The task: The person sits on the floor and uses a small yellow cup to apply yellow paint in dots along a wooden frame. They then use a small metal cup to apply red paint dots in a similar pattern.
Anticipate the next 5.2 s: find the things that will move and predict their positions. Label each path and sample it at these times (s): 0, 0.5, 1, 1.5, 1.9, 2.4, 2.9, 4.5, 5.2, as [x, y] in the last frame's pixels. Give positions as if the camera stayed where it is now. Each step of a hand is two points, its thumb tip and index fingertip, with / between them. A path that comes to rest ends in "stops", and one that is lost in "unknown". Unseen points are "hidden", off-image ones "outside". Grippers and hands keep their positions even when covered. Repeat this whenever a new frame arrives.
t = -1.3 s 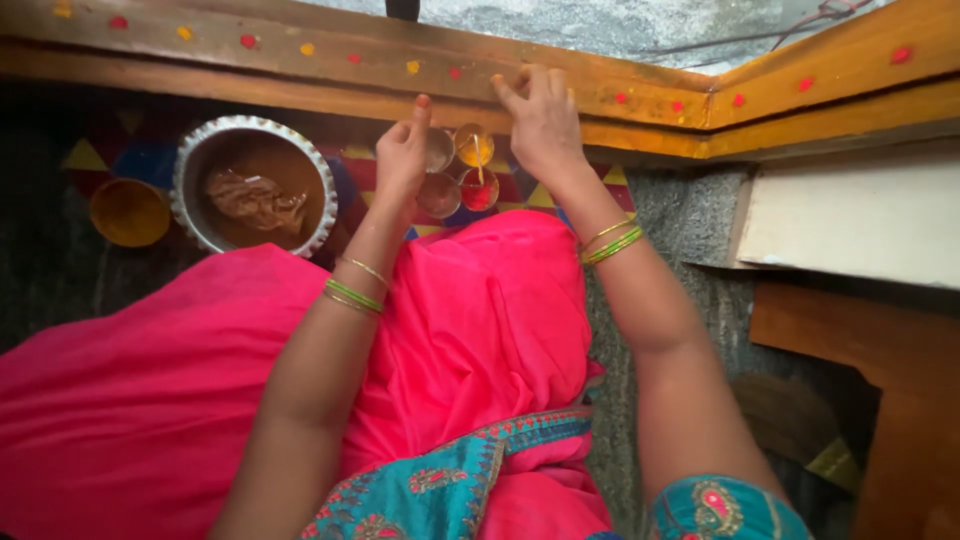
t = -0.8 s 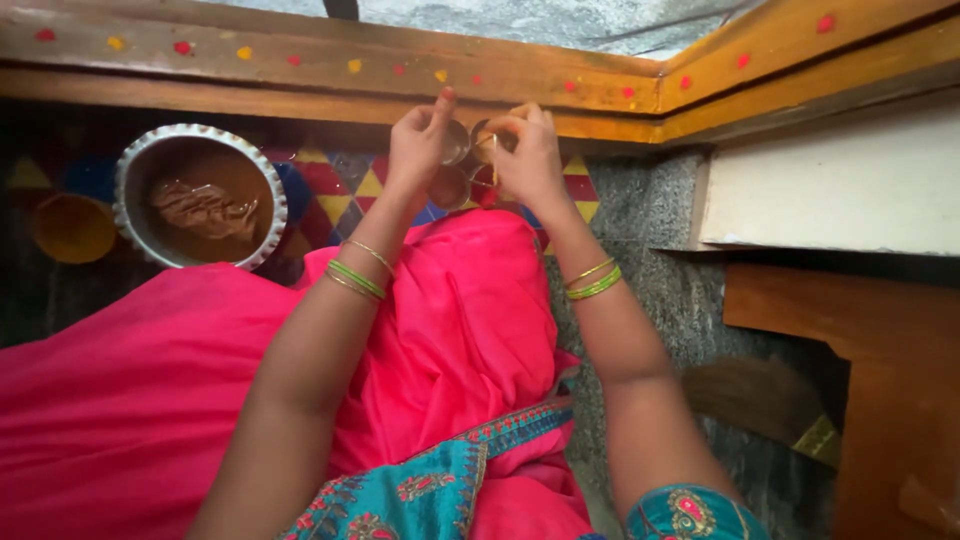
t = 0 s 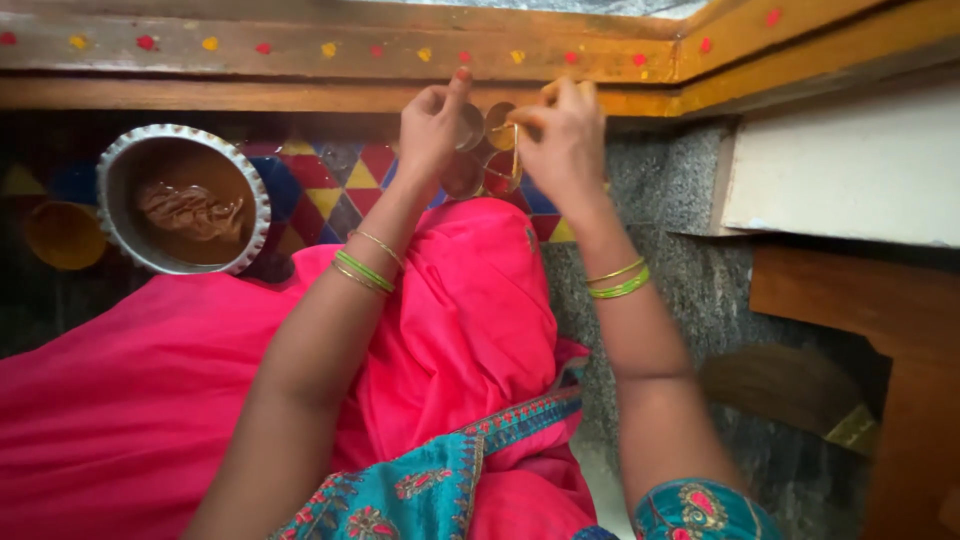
metal four-cup paint holder: [483, 150] [525, 152] [533, 156] [538, 161] [542, 160] [541, 171] [555, 152] [458, 223] hidden
left hand: [463, 75]/[469, 101] [518, 73]/[514, 100] [532, 81]/[522, 108] [546, 92]/[532, 113] [542, 88]/[537, 111] [552, 105]/[541, 121] [546, 81]/[543, 107] [422, 138]/[439, 158] unknown
right hand: [516, 125]/[518, 116] [592, 100]/[585, 85] [605, 117]/[605, 93] [585, 132]/[580, 131] [645, 97]/[664, 64] [570, 157]/[570, 154] [678, 75]/[684, 95] [476, 220]/[477, 203] [327, 23]/[298, 9]

